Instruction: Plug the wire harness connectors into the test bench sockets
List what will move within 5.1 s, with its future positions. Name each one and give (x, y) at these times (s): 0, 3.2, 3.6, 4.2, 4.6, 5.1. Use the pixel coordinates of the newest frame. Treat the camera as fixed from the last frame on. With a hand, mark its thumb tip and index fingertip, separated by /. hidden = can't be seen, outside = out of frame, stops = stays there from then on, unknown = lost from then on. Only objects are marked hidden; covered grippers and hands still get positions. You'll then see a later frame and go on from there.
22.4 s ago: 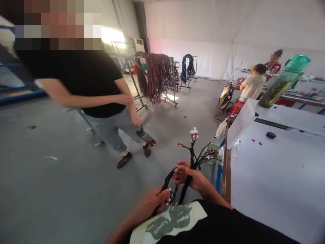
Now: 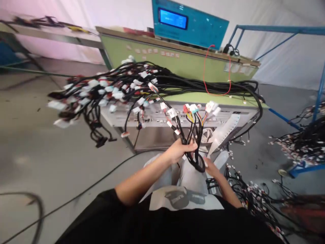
black wire harness with connectors: (194, 153) (174, 170) (175, 162) (174, 145) (176, 146) (174, 144)
left hand: (200, 149)/(191, 151) (172, 164)/(170, 165) (178, 151)/(176, 152) (176, 136)/(174, 136) (169, 135)/(171, 137) (167, 138)/(168, 139)

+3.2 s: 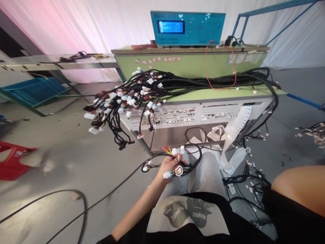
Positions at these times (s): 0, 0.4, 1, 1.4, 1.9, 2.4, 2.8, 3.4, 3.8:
black wire harness with connectors: (183, 163) (183, 155) (182, 140) (184, 142) (182, 140) (179, 136) (178, 135) stops
left hand: (180, 157)/(179, 158) (185, 145)/(184, 146) (183, 132)/(181, 132) (176, 132)/(179, 134) (175, 135)/(177, 136) (171, 130)/(173, 131) (169, 130)/(171, 130) stops

